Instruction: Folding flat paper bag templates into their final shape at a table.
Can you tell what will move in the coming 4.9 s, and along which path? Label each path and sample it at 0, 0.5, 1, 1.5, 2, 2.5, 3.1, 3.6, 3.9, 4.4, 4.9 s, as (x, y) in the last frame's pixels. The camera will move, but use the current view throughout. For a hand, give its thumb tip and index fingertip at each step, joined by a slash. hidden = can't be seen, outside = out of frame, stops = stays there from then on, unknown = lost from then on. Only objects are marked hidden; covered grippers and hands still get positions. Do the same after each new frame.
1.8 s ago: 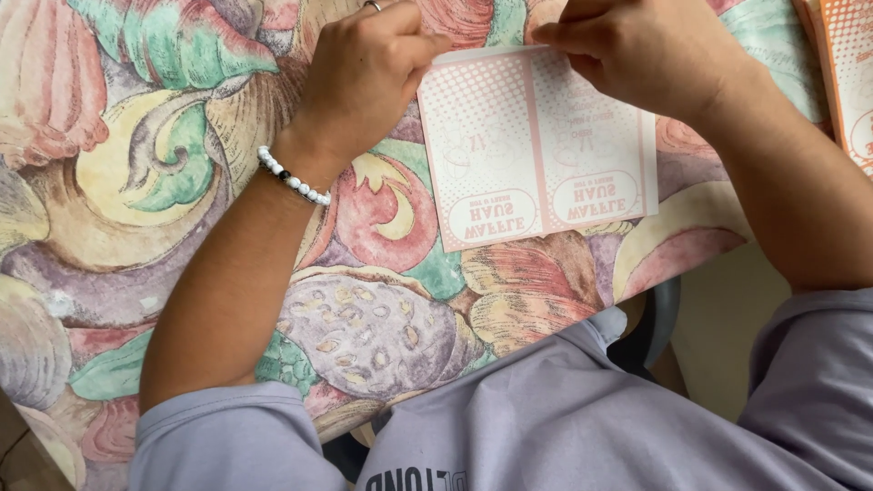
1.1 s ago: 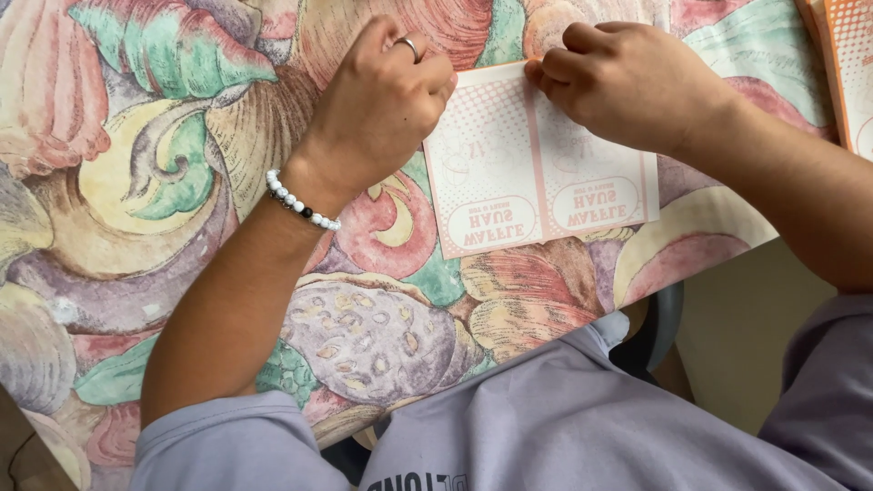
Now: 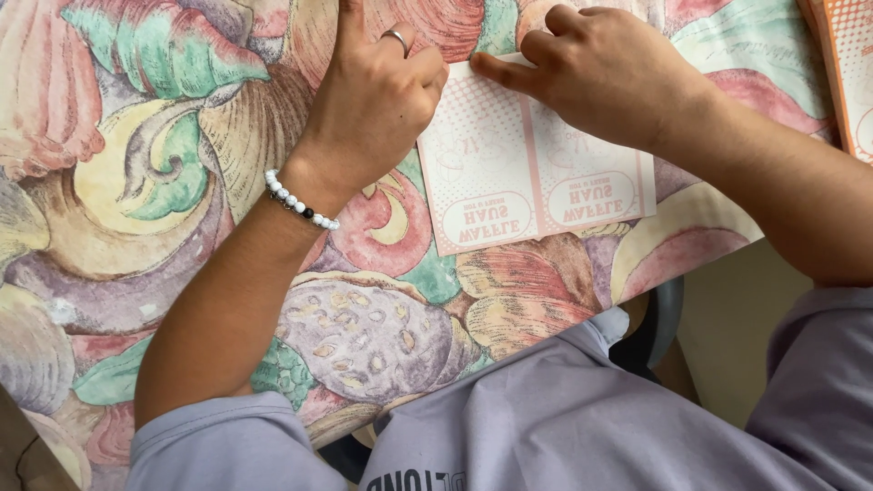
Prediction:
left hand: (429, 61)/(413, 92) (439, 68)/(416, 89) (426, 93)/(468, 42) (438, 115)/(462, 59) (446, 109)/(483, 54) (457, 107)/(475, 75) (468, 117)/(503, 49) (475, 100)/(520, 47) (483, 100)/(526, 27) (480, 107)/(504, 44) (481, 118)/(463, 71)
right hand: (545, 68)/(477, 58) (537, 68)/(460, 57) (536, 79)/(469, 58) (536, 68)/(531, 53) (543, 65)/(499, 53) (619, 51)/(592, 40) (597, 49)/(597, 51) (644, 49)/(554, 47) (593, 42)/(625, 56) (631, 47)/(591, 26) (653, 42)/(631, 48)

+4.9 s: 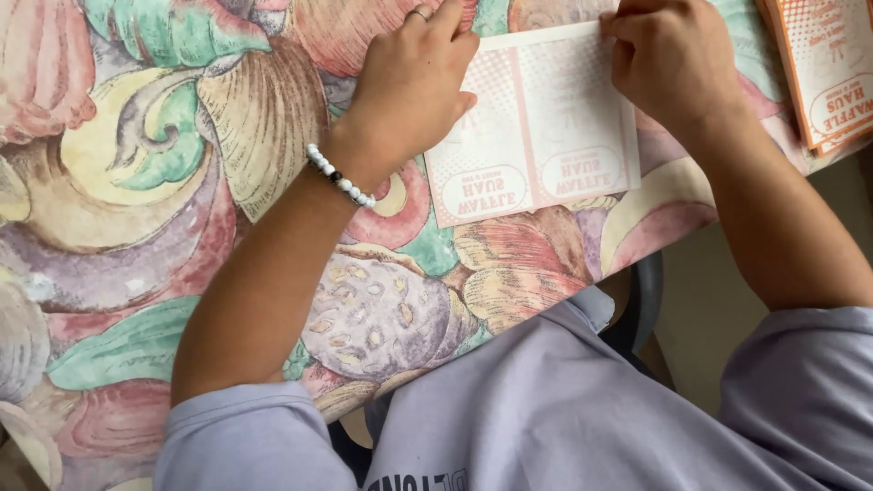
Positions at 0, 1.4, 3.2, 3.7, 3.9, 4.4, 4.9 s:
orange and white paper bag template: (525, 123) outside (545, 139) (529, 136) stops
left hand: (476, 101)/(460, 55) outside (436, 52)/(422, 47) (456, 94)/(448, 37) (457, 93)/(448, 32) (458, 91)/(445, 26) (457, 92)/(440, 27)
right hand: (632, 32)/(612, 40) (690, 21)/outside outside (461, 17)/(463, 21) (458, 17)/(462, 18) (458, 20)/(457, 20) (454, 25)/(451, 23)

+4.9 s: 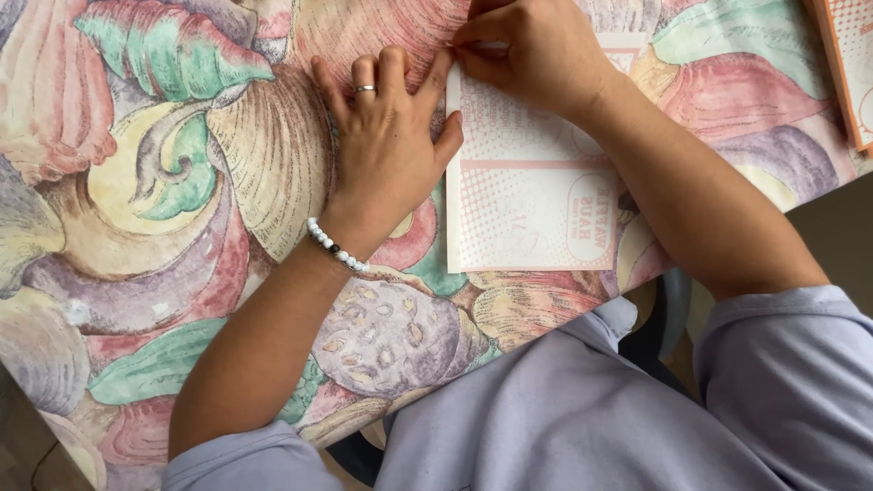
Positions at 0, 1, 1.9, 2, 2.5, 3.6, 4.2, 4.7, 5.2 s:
left hand: (461, 116)/(442, 51) (459, 114)/(448, 47) (476, 110)/(473, 30) (483, 108)/(477, 37) (485, 117)/(478, 51) (490, 121)/(492, 54) (486, 120)/(491, 51) (486, 123)/(496, 49) (492, 123)/(487, 63)
right hand: (457, 48)/(453, 45) (467, 55)/(503, 68) (495, 62)/(502, 65) (568, 59)/(539, 56) (583, 76)/(571, 67) (605, 82)/(577, 64) (612, 71)/(562, 56) (606, 77)/(562, 56) (615, 72)/(534, 55)

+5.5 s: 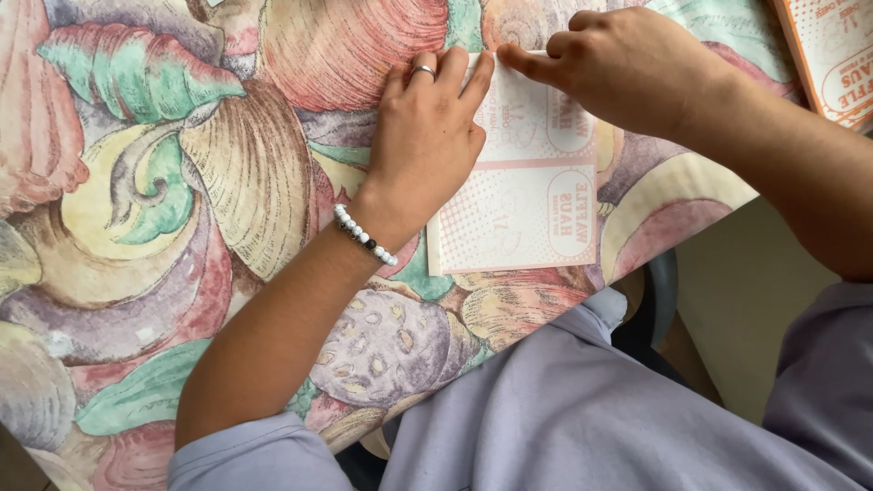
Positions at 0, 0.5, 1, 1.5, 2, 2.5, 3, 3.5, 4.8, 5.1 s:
orange and white paper bag template: (510, 161) (509, 161) (514, 159) (512, 162) (513, 164) (510, 160) (560, 84) (570, 84) (511, 100) (509, 111)
left hand: (472, 121)/(487, 52) (473, 120)/(482, 46) (472, 117)/(477, 49) (465, 101)/(466, 52) (486, 118)/(456, 63) (474, 116)/(459, 70) (456, 75)/(440, 35) (461, 95)/(475, 67) (448, 90)/(476, 73) (464, 108)/(427, 46)
right hand: (589, 59)/(505, 48) (571, 64)/(554, 60) (636, 42)/(606, 30) (588, 71)/(586, 55) (563, 66)/(556, 68) (601, 81)/outside (611, 84)/(622, 46) (624, 86)/(641, 50) (584, 156)/outside (535, 79)/(577, 3)

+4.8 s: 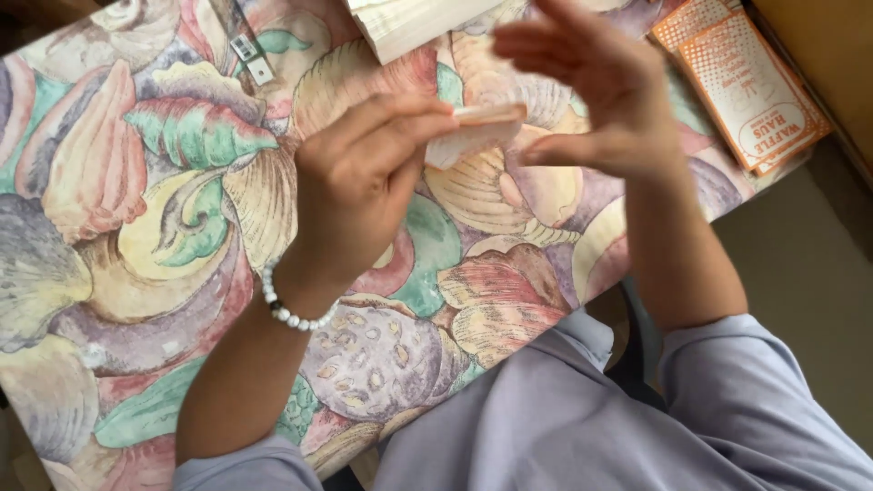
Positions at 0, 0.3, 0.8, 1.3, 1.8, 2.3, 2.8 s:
orange and white paper bag template: (472, 134) (471, 141) (478, 152) (469, 160) (456, 163) (471, 167) (447, 193)
left hand: (429, 129)/(446, 115) (439, 137)/(411, 96) (434, 139)/(418, 116) (431, 137)/(417, 125) (440, 146)/(428, 136) (438, 152)/(422, 147) (422, 157)/(412, 162)
right hand: (530, 175)/outside (491, 123)/(513, 74) (507, 123)/(532, 92) (506, 133)/(532, 108) (502, 132)/(512, 101) (510, 136)/(536, 113) (509, 182)/(526, 147)

